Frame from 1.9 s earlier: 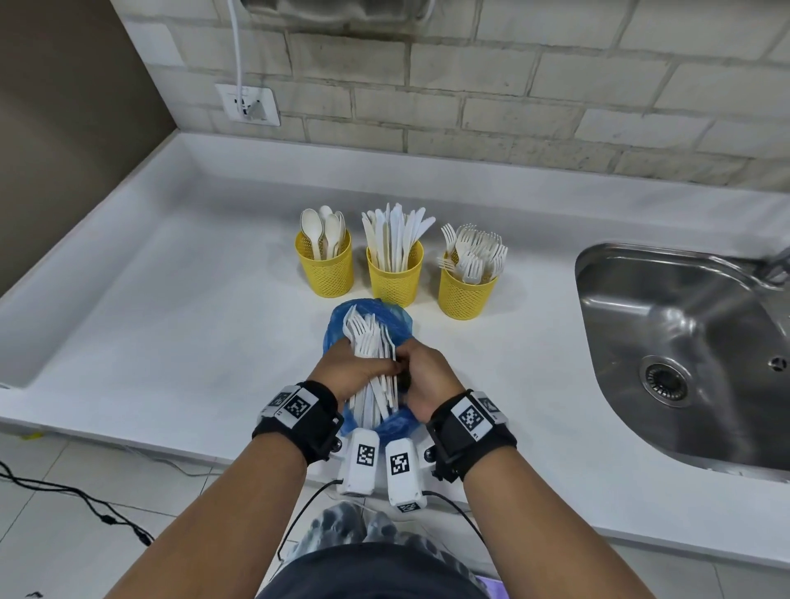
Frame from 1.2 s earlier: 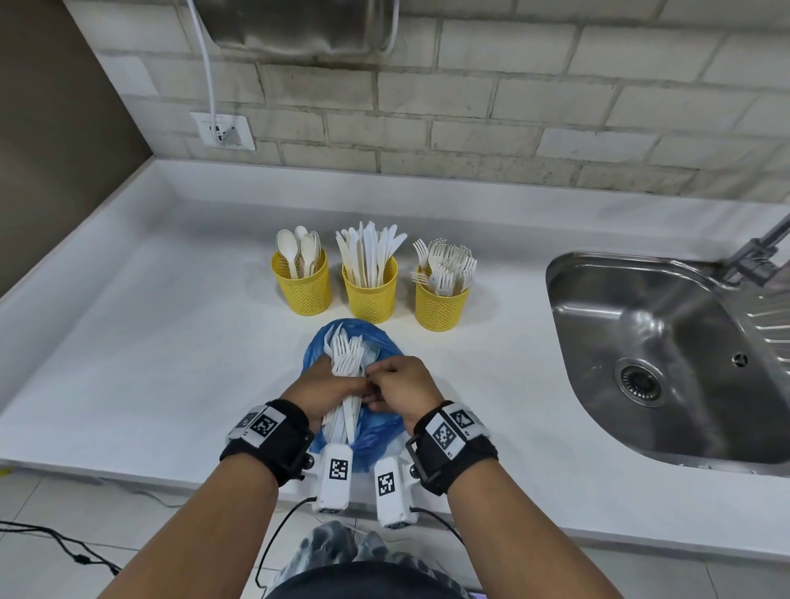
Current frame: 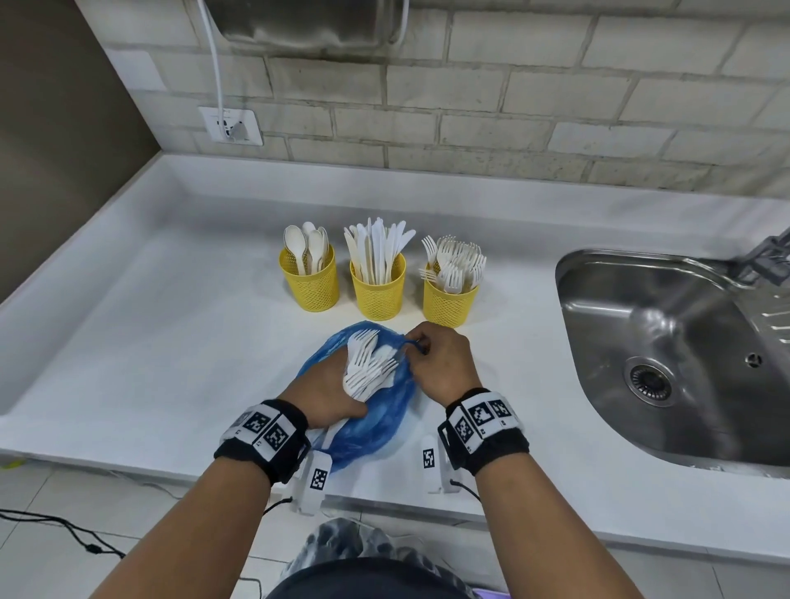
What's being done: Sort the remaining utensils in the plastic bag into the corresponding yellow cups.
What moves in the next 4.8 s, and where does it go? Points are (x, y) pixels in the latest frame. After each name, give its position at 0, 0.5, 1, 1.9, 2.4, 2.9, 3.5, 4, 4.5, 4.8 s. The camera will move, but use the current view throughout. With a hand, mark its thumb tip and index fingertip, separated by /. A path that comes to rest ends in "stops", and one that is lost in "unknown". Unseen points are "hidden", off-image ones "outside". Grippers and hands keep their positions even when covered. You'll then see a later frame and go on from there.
bundle of mixed white plastic utensils: (360, 378) (352, 379) (318, 330) (347, 258) (363, 249) (369, 226) (347, 217) (330, 209) (308, 214) (299, 199)
left hand: (369, 409)/(371, 363) (355, 406)/(361, 361) (351, 339)/(330, 302) (381, 281)/(372, 238) (385, 275)/(383, 239) (393, 259)/(370, 215) (382, 241)/(344, 201) (368, 232)/(362, 212) (339, 229)/(338, 220) (333, 218)/(327, 207)
right hand: (408, 345)/(403, 345) (448, 339)/(438, 339) (424, 350)/(437, 329) (345, 313)/(347, 261) (341, 317)/(329, 300) (356, 278)/(344, 281) (347, 270)/(341, 278) (331, 264)/(339, 240) (313, 282)/(305, 263) (323, 245)/(292, 253)

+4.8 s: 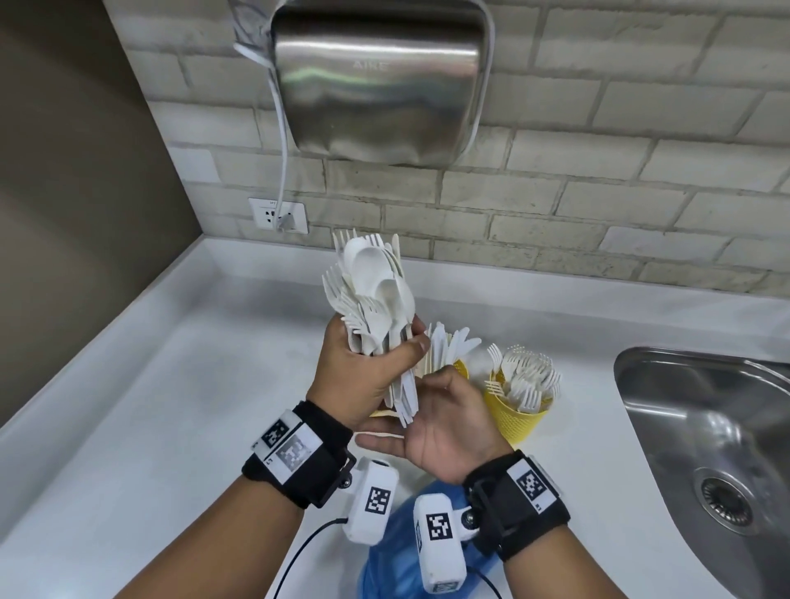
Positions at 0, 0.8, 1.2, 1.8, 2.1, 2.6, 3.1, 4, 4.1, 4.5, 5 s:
bundle of mixed white plastic utensils: (379, 321) (397, 334) (379, 338) (380, 348) (377, 350) (366, 353) (349, 350) (358, 342) (358, 342) (365, 339) (367, 333)
bunch of white plastic spoons: hidden hidden hidden hidden hidden hidden hidden (426, 323) (443, 307) (493, 298) (478, 338)
left hand: (416, 343)/(410, 331) (427, 360)/(414, 330) (395, 362)/(375, 317) (397, 384)/(391, 346) (398, 382)/(387, 345) (383, 368)/(354, 314) (395, 360)/(360, 327) (394, 356)/(363, 321) (387, 368)/(371, 335) (393, 372)/(378, 346) (390, 359)/(375, 326)
right hand: (404, 373)/(362, 374) (401, 351)/(380, 333) (452, 338)/(448, 326) (431, 334)/(431, 331) (436, 320)/(442, 313) (435, 333)/(427, 326) (416, 363)/(401, 340) (425, 321)/(410, 320) (451, 296)/(440, 308) (439, 286)/(439, 286) (415, 332)/(426, 305)

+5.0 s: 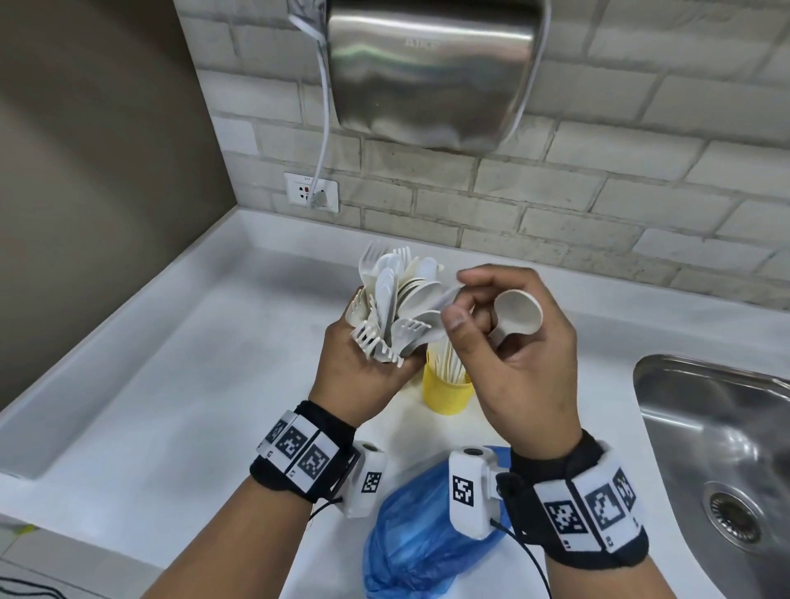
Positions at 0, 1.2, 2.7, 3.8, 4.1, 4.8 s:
bundle of mixed white plastic utensils: (395, 311) (402, 313) (406, 324) (399, 348) (402, 351) (431, 344)
bunch of white plastic spoons: (510, 321) (473, 294) (539, 273) (643, 301) (558, 322) (551, 325)
left hand: (416, 338)/(403, 305) (423, 347)/(415, 310) (433, 353)/(422, 319) (424, 382)/(417, 353) (428, 385)/(415, 346) (453, 374)/(440, 339)
right hand: (448, 311)/(462, 285) (466, 275)/(450, 283) (499, 261)/(511, 269) (655, 273)/(603, 275) (494, 315)/(498, 330) (496, 334)/(502, 323)

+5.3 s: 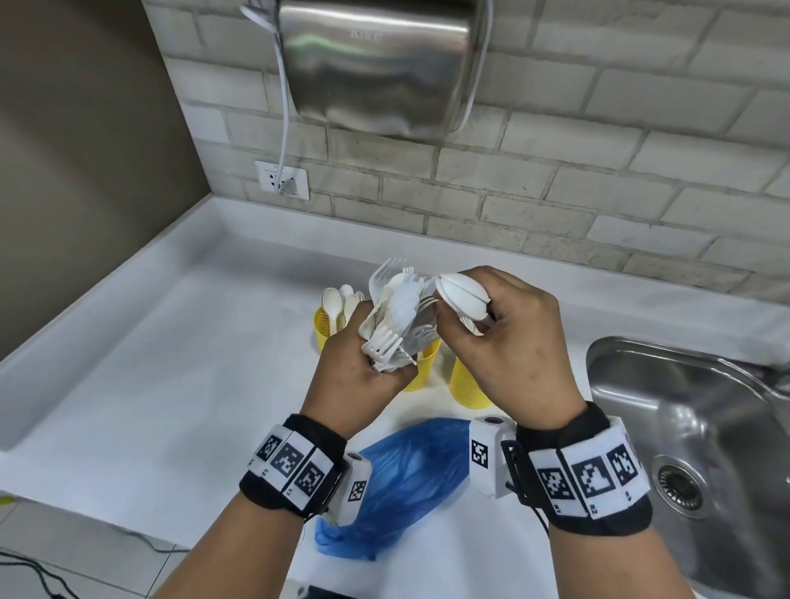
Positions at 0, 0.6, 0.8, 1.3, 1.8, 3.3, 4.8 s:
bundle of mixed white plastic utensils: (396, 324) (420, 329) (424, 326) (423, 321) (428, 318) (441, 315) (436, 319)
bunch of white plastic spoons: (464, 303) (494, 311) (516, 303) (515, 292) (552, 275) (565, 275) (562, 295)
left hand: (409, 357)/(400, 328) (434, 361)/(420, 325) (436, 358)/(427, 325) (435, 355)/(426, 322) (440, 348)/(432, 313) (455, 345)/(450, 318) (453, 337)/(433, 299)
right hand: (442, 308)/(441, 297) (474, 313)/(476, 302) (490, 299)/(488, 289) (481, 300)/(477, 294) (512, 266)/(518, 259) (525, 264)/(520, 266) (502, 299)/(510, 295)

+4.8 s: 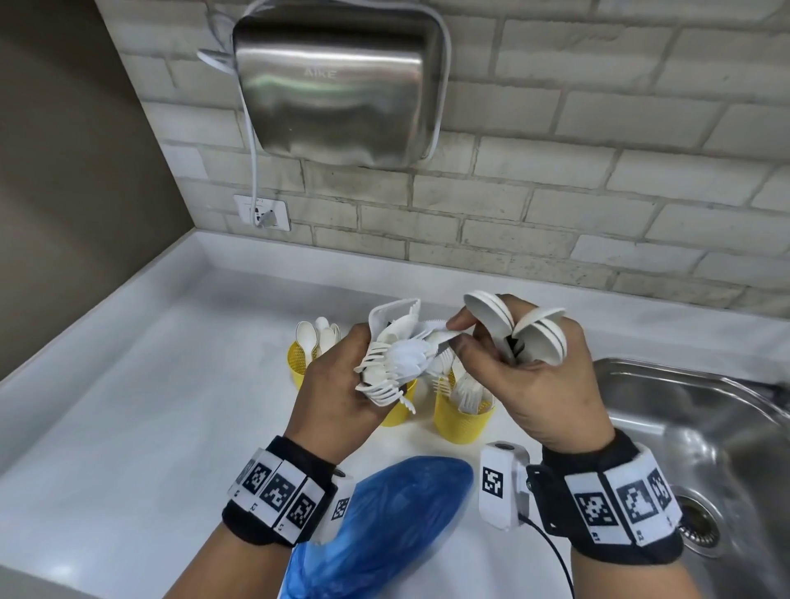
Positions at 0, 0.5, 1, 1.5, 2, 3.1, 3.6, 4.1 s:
bundle of mixed white plastic utensils: (395, 358) (399, 361) (405, 365) (408, 358) (409, 360) (416, 378) (409, 372) (408, 365)
bunch of white plastic spoons: (516, 333) (543, 315) (597, 307) (633, 311) (554, 292) (477, 320) (514, 297) (559, 292)
left hand: (412, 377)/(391, 337) (418, 378)/(396, 329) (417, 389)/(403, 368) (417, 383)/(408, 352) (418, 385)/(408, 353) (420, 400)/(409, 371) (405, 394)/(409, 356) (409, 388)/(417, 353)
right hand: (456, 338)/(460, 335) (478, 316)/(477, 325) (578, 276)/(560, 282) (591, 269)/(593, 279) (482, 290)/(490, 301) (449, 345)/(459, 360) (467, 314)/(464, 324) (493, 298)/(484, 282)

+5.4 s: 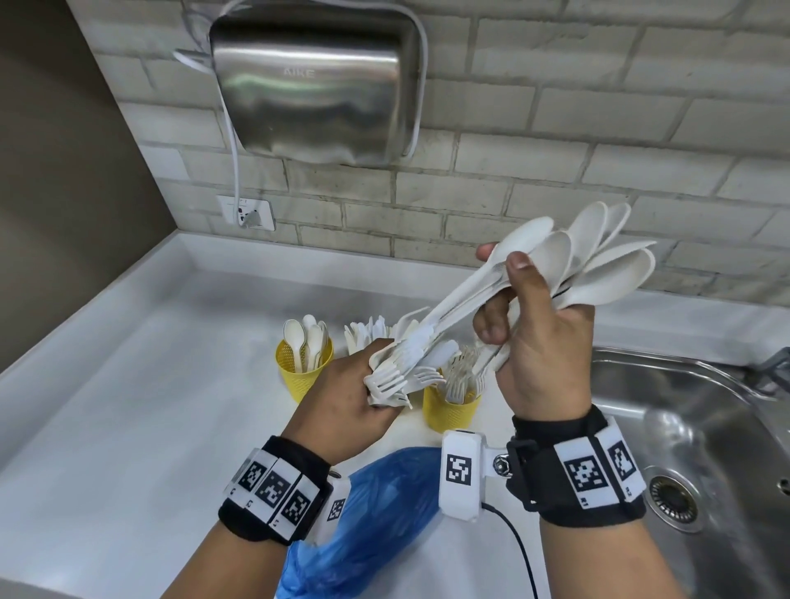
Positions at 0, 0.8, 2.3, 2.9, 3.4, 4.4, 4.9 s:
bundle of mixed white plastic utensils: (401, 366) (379, 351) (200, 365) (184, 348) (207, 345) (208, 352) (189, 355)
bunch of white plastic spoons: (558, 274) (560, 293) (357, 326) (299, 319) (288, 334) (292, 334) hidden
left hand: (407, 388)/(413, 361) (404, 371)/(405, 375) (234, 364)/(249, 367) (231, 352)/(229, 355) (250, 352)/(258, 353) (239, 363)/(249, 356) (230, 370)/(227, 365)
right hand: (515, 255)/(487, 256) (507, 277)/(520, 253) (319, 316)/(320, 330) (279, 319)/(296, 327) (279, 338)/(293, 359) (282, 341)/(301, 309) (274, 330)/(283, 293)

